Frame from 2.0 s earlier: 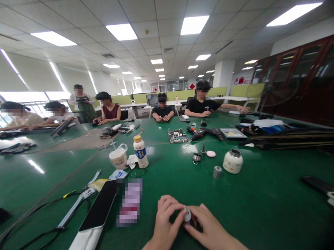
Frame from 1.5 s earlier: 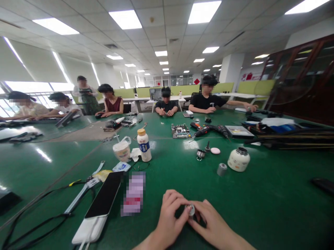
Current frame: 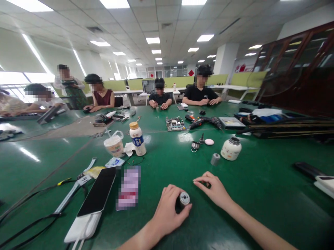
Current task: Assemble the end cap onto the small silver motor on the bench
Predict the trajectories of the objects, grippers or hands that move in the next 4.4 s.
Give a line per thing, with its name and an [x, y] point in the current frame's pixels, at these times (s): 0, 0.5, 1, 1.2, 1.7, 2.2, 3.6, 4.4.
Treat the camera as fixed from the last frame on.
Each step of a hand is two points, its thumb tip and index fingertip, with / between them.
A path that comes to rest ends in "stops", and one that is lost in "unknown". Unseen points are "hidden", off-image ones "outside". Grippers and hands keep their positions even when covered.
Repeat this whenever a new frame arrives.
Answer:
left hand: [188, 205]/[187, 198] [188, 204]/[188, 198] [187, 205]/[188, 200] [187, 204]/[187, 199] [189, 206]/[187, 198] [189, 206]/[187, 198] [178, 192]/[181, 190] [188, 206]/[185, 198]
right hand: [194, 182]/[192, 181] [188, 188]/[185, 186] [186, 193]/[191, 201] [187, 194]/[186, 194] [194, 181]/[191, 180] [186, 194]/[182, 194] [185, 210]/[182, 201] [195, 199]/[190, 201]

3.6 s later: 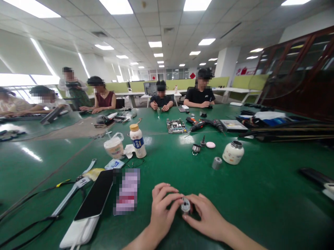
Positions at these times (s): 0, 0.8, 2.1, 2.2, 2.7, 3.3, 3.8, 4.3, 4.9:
left hand: [178, 197]/[182, 195] [188, 213]/[185, 205] [186, 212]/[184, 206] [186, 212]/[184, 206] [187, 214]/[184, 206] [186, 212]/[184, 206] [186, 213]/[184, 205] [185, 211]/[184, 206] [184, 211]/[185, 205]
right hand: [185, 217]/[182, 207] [196, 206]/[191, 208] [186, 202]/[183, 203] [186, 202]/[184, 202] [199, 191]/[190, 195] [187, 202]/[185, 198] [196, 186]/[196, 185] [186, 201]/[186, 197] [185, 204]/[180, 199]

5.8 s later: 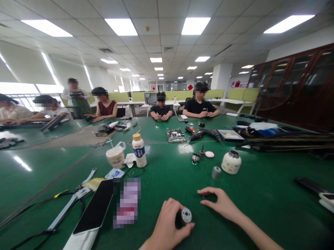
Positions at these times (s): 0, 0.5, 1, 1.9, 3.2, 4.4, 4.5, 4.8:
right hand: [201, 201]/[197, 193] [193, 206]/[192, 209] [188, 210]/[180, 214] [193, 218]/[178, 209] [187, 213]/[182, 198] [188, 213]/[184, 213] [189, 211]/[184, 211] [189, 212]/[184, 207]

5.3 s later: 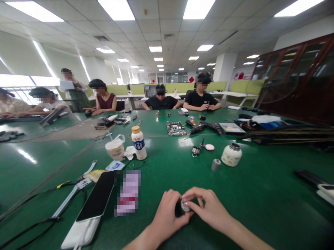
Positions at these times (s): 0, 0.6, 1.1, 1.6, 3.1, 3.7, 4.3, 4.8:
right hand: [186, 203]/[182, 201] [201, 191]/[200, 192] [187, 200]/[187, 202] [187, 203]/[186, 207] [188, 196]/[191, 196] [188, 195]/[192, 190] [195, 184]/[198, 183] [192, 190]/[196, 189]

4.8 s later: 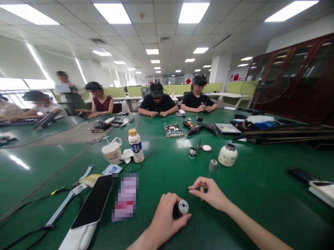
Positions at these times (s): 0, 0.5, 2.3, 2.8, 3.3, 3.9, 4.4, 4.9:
right hand: [189, 191]/[193, 190] [184, 204]/[183, 209] unknown

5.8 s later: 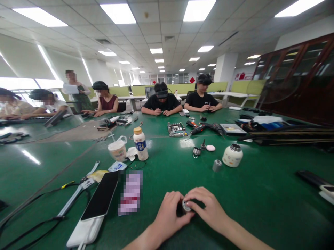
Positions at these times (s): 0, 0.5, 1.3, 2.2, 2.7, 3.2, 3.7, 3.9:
left hand: [190, 213]/[185, 207] [188, 213]/[188, 196] [191, 212]/[189, 202] [188, 201]/[189, 203] [177, 195]/[178, 194] [186, 204]/[188, 203] [183, 204]/[189, 199] [184, 206]/[190, 197]
right hand: [187, 202]/[184, 203] [189, 216]/[185, 194] [187, 214]/[184, 202] stops

